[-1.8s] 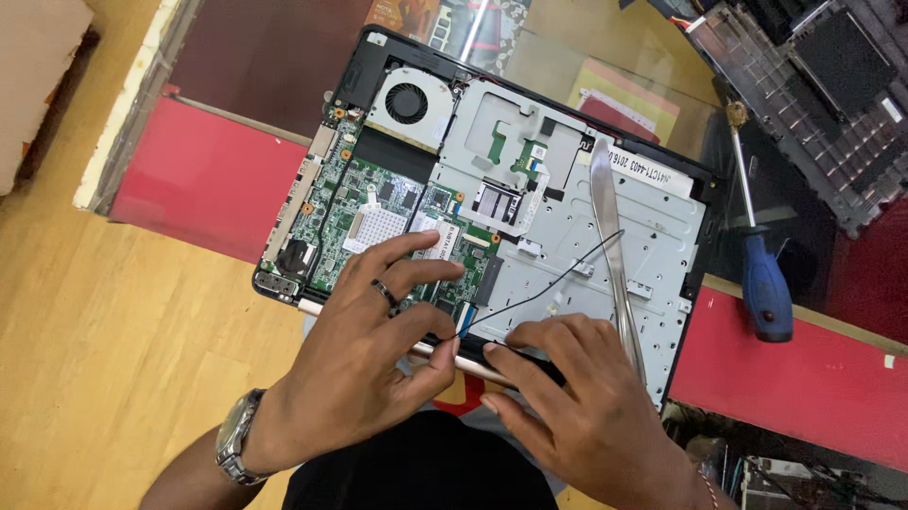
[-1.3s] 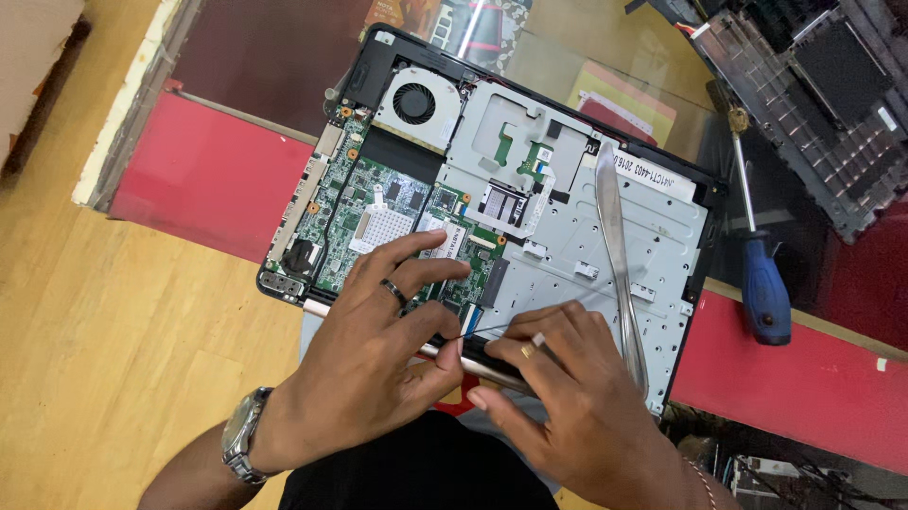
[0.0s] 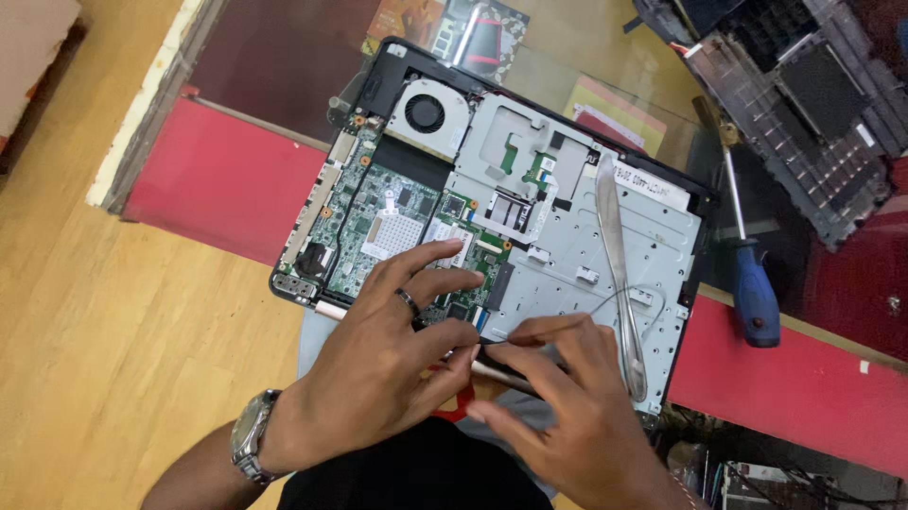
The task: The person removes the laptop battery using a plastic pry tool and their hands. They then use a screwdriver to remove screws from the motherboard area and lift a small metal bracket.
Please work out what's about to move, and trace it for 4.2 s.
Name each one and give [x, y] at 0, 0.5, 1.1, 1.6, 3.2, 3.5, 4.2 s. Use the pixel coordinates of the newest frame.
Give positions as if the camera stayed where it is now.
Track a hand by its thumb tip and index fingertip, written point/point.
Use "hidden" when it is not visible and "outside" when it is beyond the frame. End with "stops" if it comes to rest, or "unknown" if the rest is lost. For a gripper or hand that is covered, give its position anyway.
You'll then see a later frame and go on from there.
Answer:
metal butter knife: [620, 275] [620, 275] [626, 276] [624, 273] [749, 243] [847, 191] [618, 124]
thin black antenna wire: [603, 300] [557, 316] stops
left hand: [476, 347]/[469, 344] [494, 366]/[493, 344] [476, 362]/[476, 320] [453, 353]/[449, 316] [464, 339]/[483, 296] [482, 368]/[506, 326] [450, 355]/[436, 305]

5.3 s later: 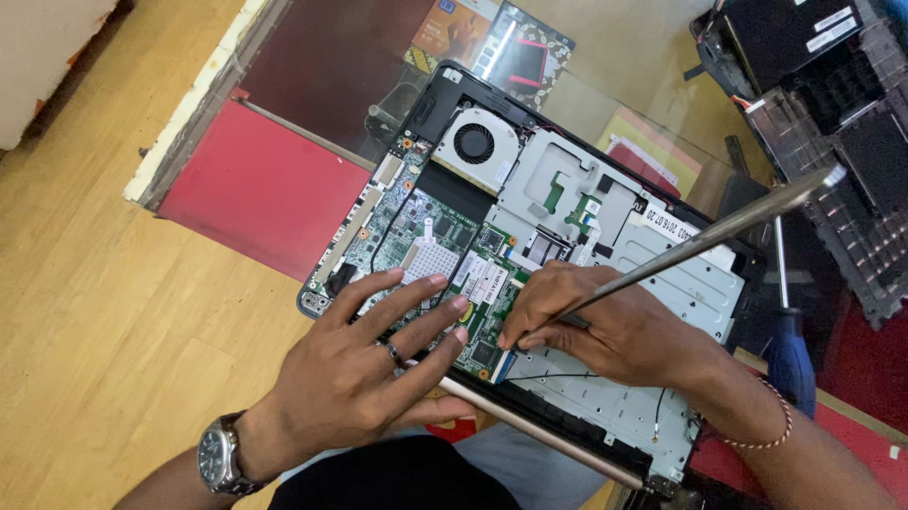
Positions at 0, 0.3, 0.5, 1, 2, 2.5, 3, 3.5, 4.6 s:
opened laptop: [528, 276] [534, 284] [534, 284] [533, 289] [530, 287] [530, 289] [526, 289] [523, 290] [517, 294]
metal butter knife: [667, 259] [666, 255] [660, 258] [652, 254] [661, 288] [670, 306] [673, 327] [664, 329] [645, 277]
left hand: [484, 418]/[458, 337] [461, 401]/[454, 331] [417, 308]/[412, 215] [434, 317]/[435, 175] [428, 316]/[462, 184] [427, 311]/[461, 191] [428, 312]/[469, 194] [431, 313]/[473, 194] [430, 327]/[463, 210]
right hand: [526, 337]/[512, 335] [529, 336]/[508, 339] [529, 336]/[519, 337] [529, 339]/[505, 342] [529, 344]/[516, 346] [527, 343]/[530, 342] [527, 338]/[520, 349] [532, 335]/[519, 351] [499, 369]/[490, 365]

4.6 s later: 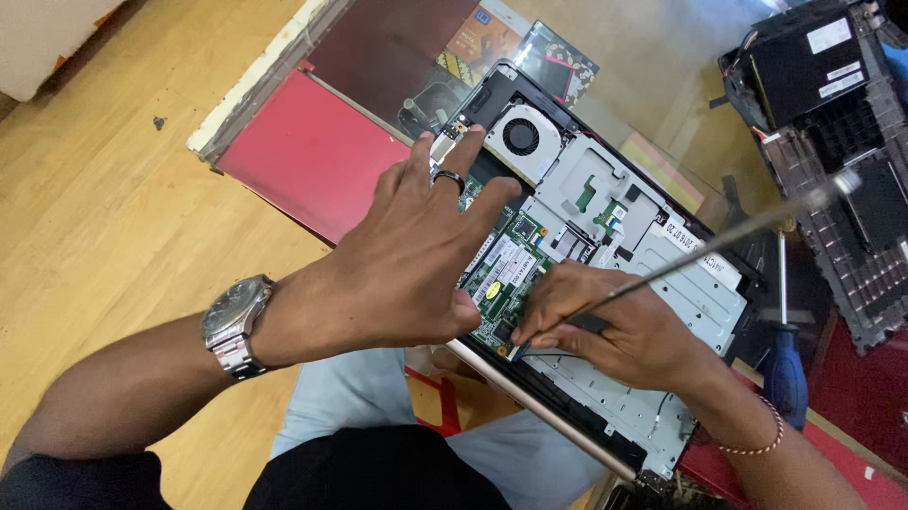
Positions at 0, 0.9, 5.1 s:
opened laptop: [550, 276] [551, 275] [569, 272]
metal butter knife: [681, 262] [645, 363] [748, 341]
left hand: [459, 303]/[507, 194] [453, 294]/[508, 190] [504, 173]/[550, 68]
right hand: [535, 337]/[525, 335] [534, 360]/[513, 366] [720, 402]/[737, 398]

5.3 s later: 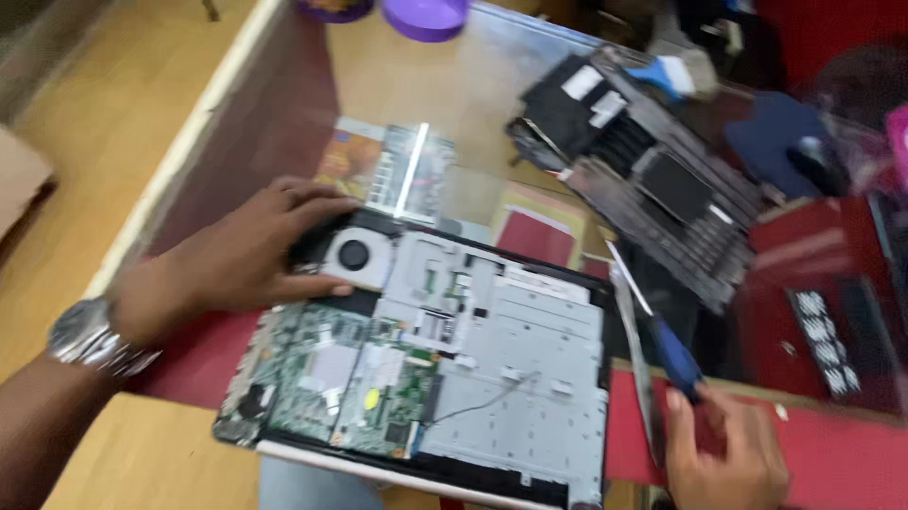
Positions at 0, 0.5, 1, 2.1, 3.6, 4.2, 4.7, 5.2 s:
opened laptop: [418, 361] [420, 350] [409, 368] [402, 331] [406, 342] stops
blue-handled screwdriver: [655, 320] [670, 309] [654, 226] [448, 133] [428, 143] [395, 143] [407, 154] [382, 142]
left hand: [340, 293]/[354, 202] [330, 292]/[343, 199] [348, 128]/[364, 129] [388, 210]/[379, 211] [390, 223]/[366, 221] [386, 219]/[388, 208] [403, 226]/[371, 213] [394, 209]/[380, 203]
right hand: [671, 384]/[695, 379] [706, 374]/[731, 355] [776, 227]/[752, 190] [425, 98]/[469, 1] [400, 100]/[448, 17] [375, 82]/outside [354, 125]/[387, 55] [357, 125]/[410, 50]

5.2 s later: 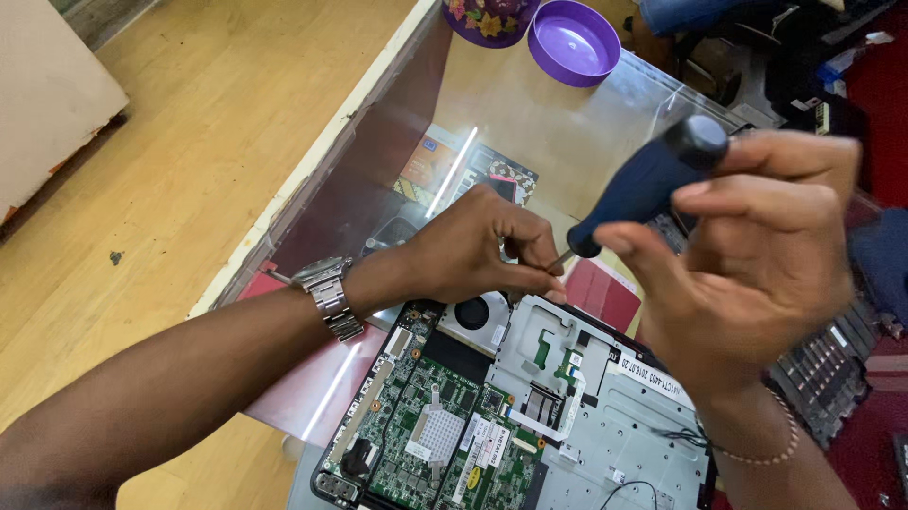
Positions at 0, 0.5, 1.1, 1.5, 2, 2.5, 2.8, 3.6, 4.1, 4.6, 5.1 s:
blue-handled screwdriver: [589, 238] [604, 245] [609, 243] [605, 236] [624, 240] [682, 224] [759, 203] hidden hidden hidden [706, 268]
black plastic drive-bay tray: hidden hidden hidden hidden hidden hidden hidden [796, 268] [634, 176] [468, 136] [477, 144]
left hand: [566, 300]/[551, 288] [568, 286]/[593, 274] [572, 286]/[585, 275] [579, 286]/[557, 276] [531, 310]/[542, 271] [531, 301]/[534, 291] [545, 293]/[534, 292] [512, 195]/[521, 191] [457, 77]/[454, 68] [445, 112]/[445, 108] [484, 168]/[488, 164]
right hand: [616, 245]/[717, 190] [619, 203]/[727, 104] [643, 196]/[777, 130] [633, 209]/[762, 135] [638, 211]/[810, 138] [724, 172]/[906, 114] [856, 153]/outside [773, 301]/[800, 245] [616, 228]/[646, 156] [444, 145]/[496, 121] [646, 271]/[674, 235]

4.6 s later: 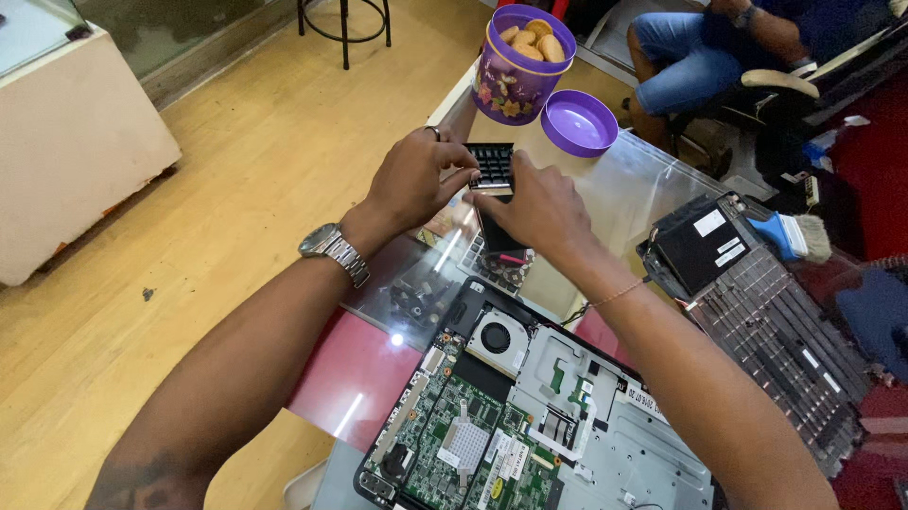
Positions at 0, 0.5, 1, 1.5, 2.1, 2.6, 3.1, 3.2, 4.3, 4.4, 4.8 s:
blue-handled screwdriver: hidden [697, 306] [747, 283] [582, 237] [571, 233] [574, 232] [573, 233] [573, 233] [549, 237] [552, 235] [551, 229]
left hand: [475, 172]/[475, 169] [504, 218]/[507, 216] [506, 214]/[508, 205] [524, 294]/[535, 291] [525, 291]/[534, 290] [525, 294]/[536, 288] [525, 294]/[533, 291] [525, 294]/[534, 291] [529, 307]/[501, 279] [531, 298]/[529, 282] [535, 297]/[510, 274]
right hand: [473, 198]/[515, 181] [644, 307]/[669, 279] [740, 247]/[761, 181] [614, 211]/[674, 141] [598, 209]/[650, 140] [603, 206]/[655, 139] [598, 209]/[650, 141] [598, 208]/[650, 141] [552, 215]/[627, 136] [582, 205]/[641, 135] [534, 226]/[637, 145]

